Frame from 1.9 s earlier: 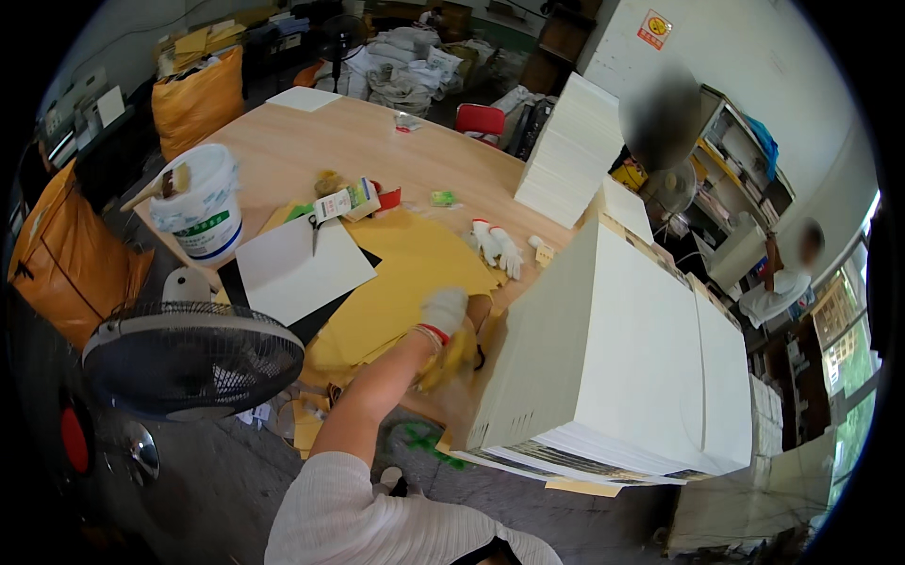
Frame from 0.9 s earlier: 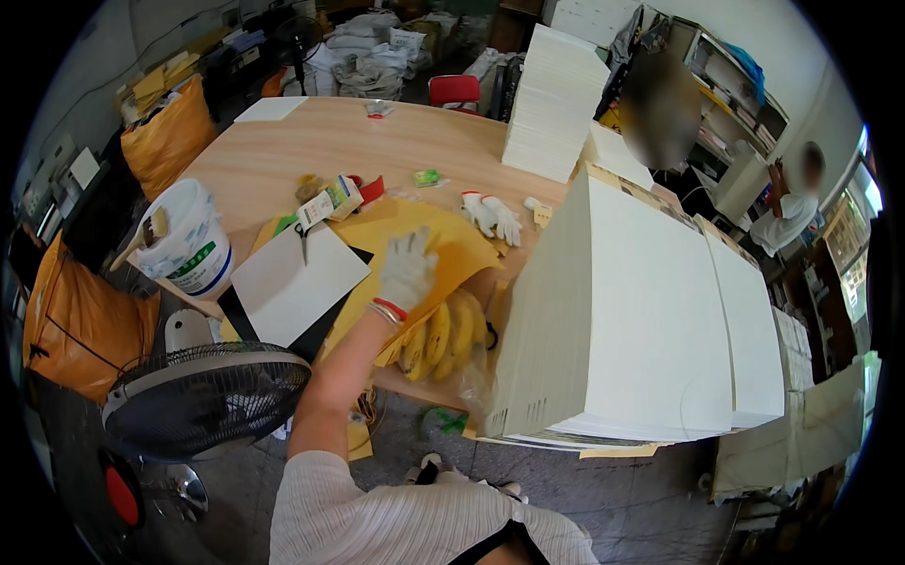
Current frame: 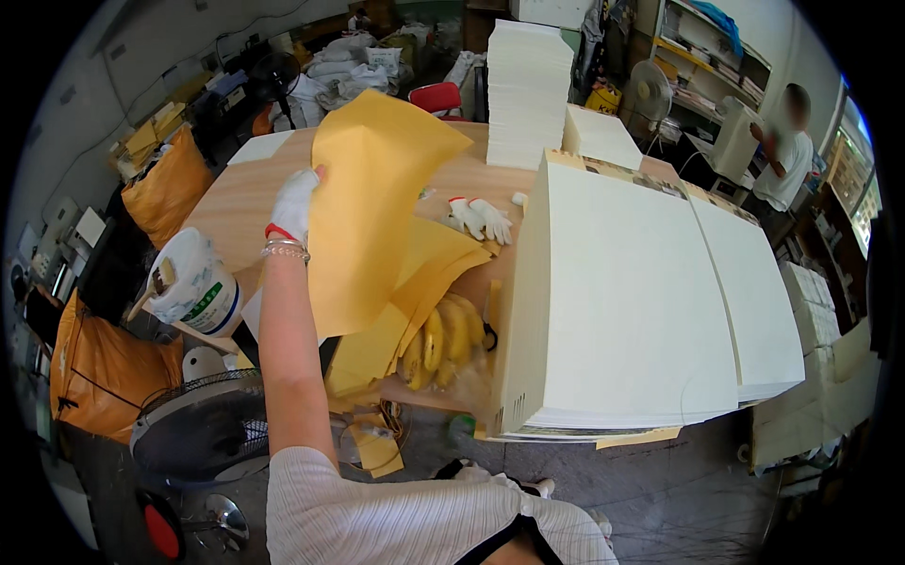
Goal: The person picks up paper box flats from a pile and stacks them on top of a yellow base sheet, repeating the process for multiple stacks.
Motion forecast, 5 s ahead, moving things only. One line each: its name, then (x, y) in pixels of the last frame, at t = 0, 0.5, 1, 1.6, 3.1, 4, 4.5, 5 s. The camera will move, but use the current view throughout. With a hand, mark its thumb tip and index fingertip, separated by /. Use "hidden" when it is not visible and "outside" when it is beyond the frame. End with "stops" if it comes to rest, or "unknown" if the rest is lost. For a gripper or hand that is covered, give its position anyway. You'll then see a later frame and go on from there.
yellow base sheet: (365, 205) (396, 281) (396, 303) (404, 297) (344, 157) (789, 316) (732, 349) (725, 346)
left hand: (316, 170)/(325, 178) (317, 259)/(318, 260) (447, 367)/(447, 349) (444, 353)/(438, 337) (296, 92)/(285, 95) (772, 337)/(765, 333) (726, 382)/(712, 380) (714, 387)/(710, 369)
right hand: (579, 521)/(584, 520) (580, 506)/(580, 510) (596, 514)/(598, 515) (578, 532)/(584, 530) (584, 539)/(587, 537) outside (720, 508)/(718, 508) (729, 465)/(724, 468)

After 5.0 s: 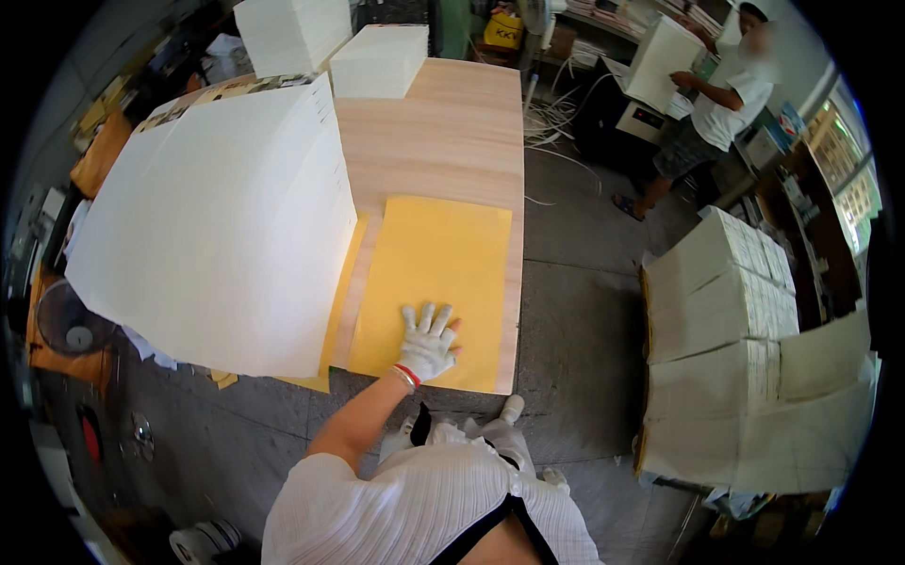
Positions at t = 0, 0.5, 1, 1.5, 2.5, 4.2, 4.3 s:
yellow base sheet: (436, 290) (434, 295) (438, 296) (438, 285) (437, 248) stops
stack of white paper box flats: (382, 51) (382, 51) (382, 51) (382, 51) (382, 51) (421, 64) (427, 68)
left hand: (458, 352)/(454, 323) (446, 358)/(444, 328) (453, 358)/(452, 329) (460, 336)/(458, 315) (428, 164)/(421, 160) (382, 99)/(380, 105) (390, 103)/(385, 110)
right hand: (546, 470)/(541, 472) (617, 436)/(612, 435) (607, 372)/(604, 375) (626, 314)/(622, 316) (486, 70)/(479, 80) (456, 54)/(442, 62) (461, 57)/(446, 64)

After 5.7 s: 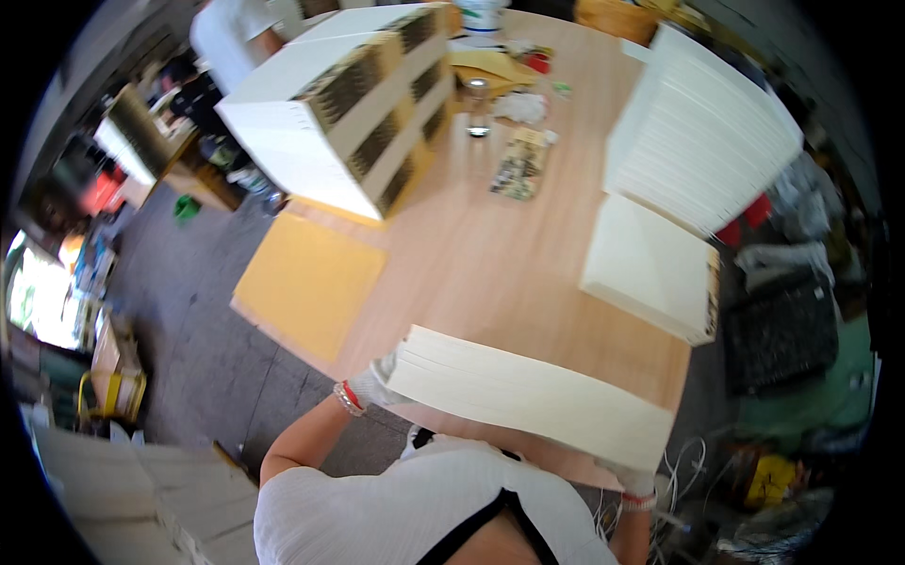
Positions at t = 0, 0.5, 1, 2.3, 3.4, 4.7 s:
stack of white paper box flats: (526, 395) (519, 429) (466, 370) (304, 274) stops
left hand: (417, 394)/(427, 348) (416, 374)/(432, 372) (370, 363)/(383, 323) (275, 248)/(283, 250) (269, 251)/(281, 250) (507, 261)/(516, 252)
right hand: (593, 471)/(633, 421) (595, 469)/(630, 425) (575, 446)/(596, 417) (368, 295)/(388, 291) (361, 291)/(380, 283) (681, 393)/(676, 386)

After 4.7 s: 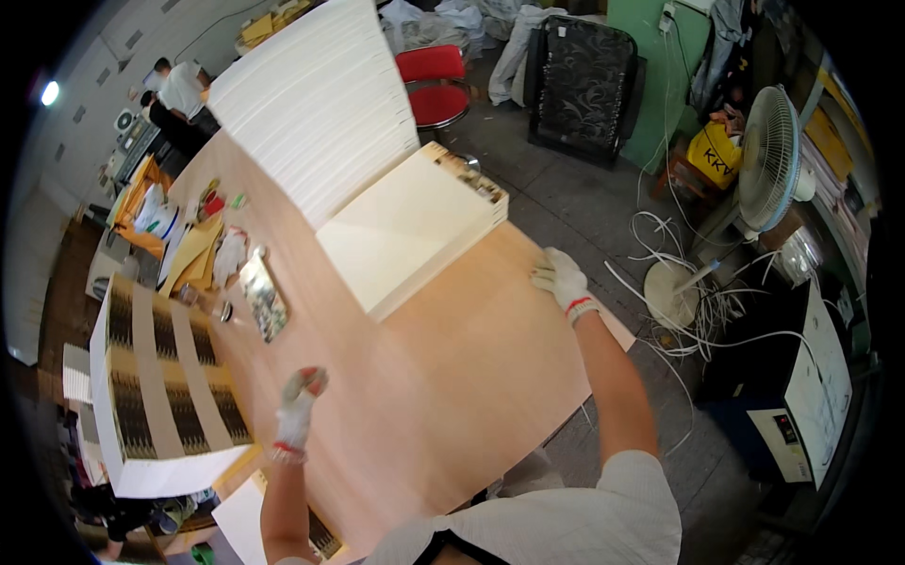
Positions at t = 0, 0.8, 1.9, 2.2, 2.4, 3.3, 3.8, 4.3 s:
stack of white paper box flats: (413, 229) (415, 237) (419, 428) (439, 411) (455, 415) (461, 482) (431, 474) (414, 458)
left hand: (312, 384)/(312, 368) (359, 318)/(360, 317) (487, 500)/(481, 486) (492, 468)/(485, 457) (484, 479)/(480, 470) (410, 518)/(391, 499) (422, 533)/(377, 518) (418, 518)/(377, 504)
right hand: (554, 252)/(546, 251) (502, 224)/(491, 222) (384, 345)/(368, 313) (392, 323)/(403, 300) (437, 318)/(454, 291) (555, 428)/(537, 400) (523, 403)/(491, 382) (501, 398)/(471, 380)

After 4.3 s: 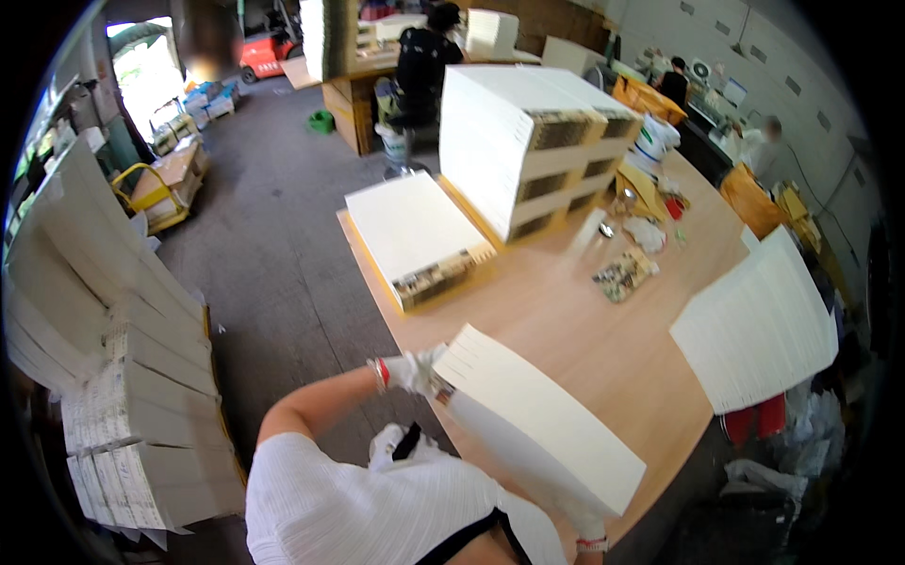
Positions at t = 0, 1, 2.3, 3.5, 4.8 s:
stack of white paper box flats: (537, 421) (423, 216) stops
left hand: (445, 402)/(468, 368) (402, 158)/(408, 170) (371, 198)/(379, 202) (322, 152)/(328, 150) (654, 297)/(650, 300)
right hand: (572, 491)/(585, 467) (499, 274)/(497, 267) (491, 274)/(479, 271) (576, 481)/(570, 477) (736, 414)/(731, 413)

